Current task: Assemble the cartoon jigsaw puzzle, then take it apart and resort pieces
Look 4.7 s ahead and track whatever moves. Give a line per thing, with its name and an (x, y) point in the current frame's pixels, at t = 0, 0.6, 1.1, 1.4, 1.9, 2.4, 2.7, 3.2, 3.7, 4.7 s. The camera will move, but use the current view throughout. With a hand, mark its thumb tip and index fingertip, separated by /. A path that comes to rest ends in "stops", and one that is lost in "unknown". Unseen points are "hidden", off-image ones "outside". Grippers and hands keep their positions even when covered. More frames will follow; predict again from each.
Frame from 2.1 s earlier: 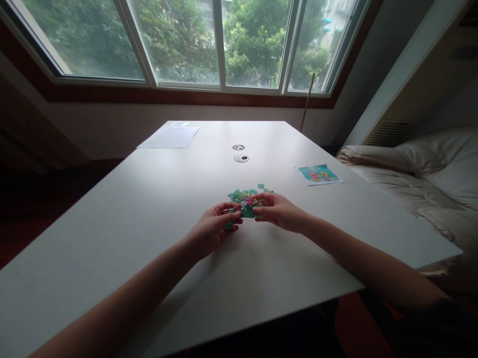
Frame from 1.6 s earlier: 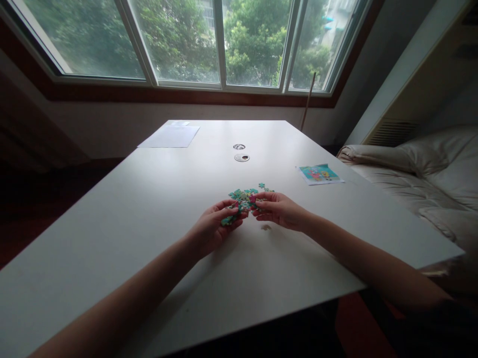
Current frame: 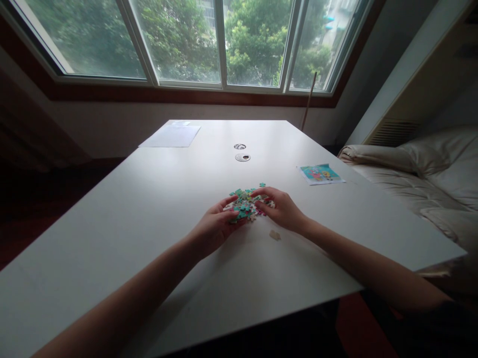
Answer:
left hand: (242, 212)/(240, 197) (245, 215)/(240, 203) (245, 214)/(240, 206) (249, 216)/(242, 209) (239, 217)/(239, 198) (245, 220)/(242, 195) (247, 224)/(243, 193) (246, 222)/(242, 195) (246, 214)/(241, 199) (236, 239)/(236, 238)
right hand: (257, 203)/(251, 198) (248, 212)/(246, 207) (251, 205)/(251, 201) (248, 210)/(248, 207) (253, 204)/(250, 201) (248, 213)/(246, 211) (246, 220)/(244, 215) (250, 211)/(251, 208) (248, 209)/(247, 207) (249, 238)/(250, 236)

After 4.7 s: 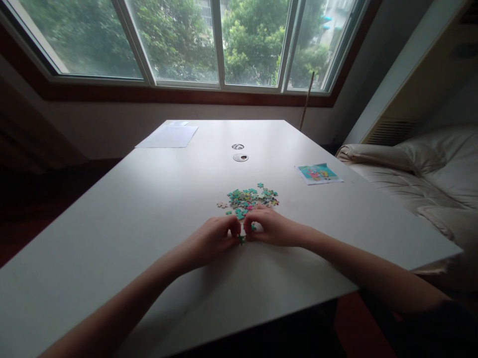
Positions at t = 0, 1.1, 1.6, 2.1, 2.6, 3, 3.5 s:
bunch of colorful jigsaw pieces: (249, 204) (242, 216) (227, 210) (180, 209) (161, 215) (174, 198) (162, 203)
left hand: (235, 240)/(235, 239) (248, 238)/(228, 195) (229, 228)/(220, 191) (178, 212)/(169, 191) (168, 229)/(151, 191) (169, 205)/(156, 190) (197, 201)/(194, 185)
right hand: (248, 239)/(249, 237) (257, 239)/(240, 191) (234, 239)/(220, 191) (181, 224)/(175, 198) (156, 200)/(160, 188) (229, 212)/(223, 196) (302, 180)/(310, 172)

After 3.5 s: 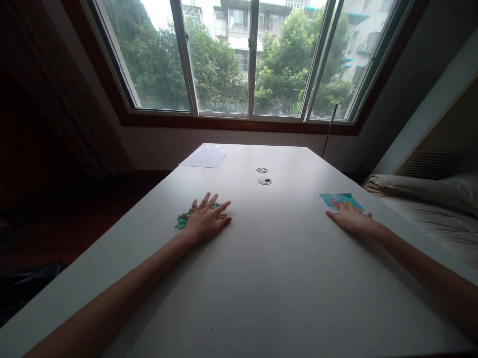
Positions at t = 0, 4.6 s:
cartoon reference picture: (342, 204) (203, 191)
left hand: (229, 218)/(227, 203) outside
right hand: (326, 209)/(334, 202) (297, 249)/(291, 239)

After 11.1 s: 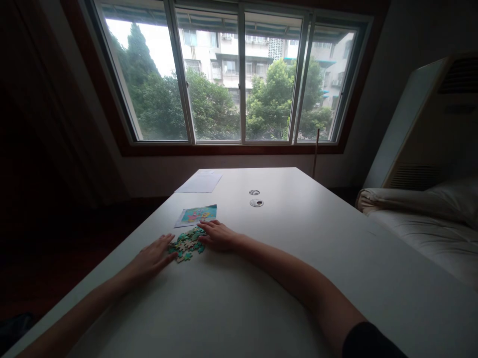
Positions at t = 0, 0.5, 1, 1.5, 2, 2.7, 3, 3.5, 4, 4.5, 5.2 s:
bunch of colorful jigsaw pieces: (187, 244) (190, 245) (207, 250) (238, 257) (262, 259) (258, 259) stops
cartoon reference picture: (197, 216) (197, 216) (197, 216) (197, 216) (197, 216) (197, 216) (194, 213) (218, 217) (226, 219) stops
left hand: (174, 252)/(173, 237) (188, 258)/(187, 234) (209, 262)/(210, 234) (240, 270)/(239, 239) (265, 273)/(260, 239) (227, 227)/(214, 220) (225, 225)/(211, 218) (240, 236)/(234, 225) (236, 233)/(232, 228) (237, 236)/(232, 227) (235, 239)/(231, 229)
right hand: (198, 240)/(197, 225) (194, 245)/(194, 232) (212, 253)/(208, 237) (241, 260)/(233, 242) (268, 259)/(259, 244) (277, 241)/(271, 236) (276, 243)/(269, 238) (274, 243)/(267, 238) (272, 242)/(266, 239) (273, 242)/(267, 239) (280, 261)/(279, 251)

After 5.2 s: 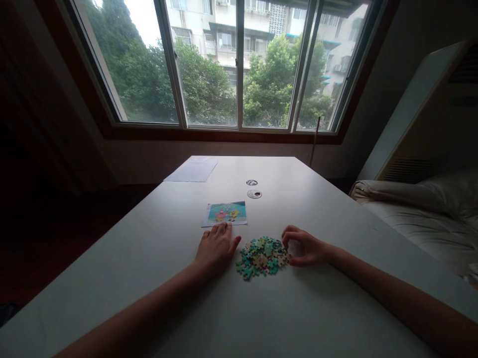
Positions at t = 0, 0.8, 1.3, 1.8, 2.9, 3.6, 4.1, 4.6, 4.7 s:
left hand: (237, 237)/(231, 225) (237, 241)/(231, 228) (237, 242)/(233, 230) (236, 243)/(234, 232) (249, 281)/(246, 277) (252, 267)/(252, 268) (259, 216)/(255, 219) (261, 224)/(260, 224) (259, 223)/(261, 227)
right hand: (291, 264)/(288, 251) (272, 258)/(269, 251) (275, 258)/(275, 255) (276, 259)/(280, 259) (276, 256)/(276, 255) (276, 254)/(277, 253) (263, 227)/(264, 228) (264, 223)/(263, 222) (265, 223)/(264, 223)

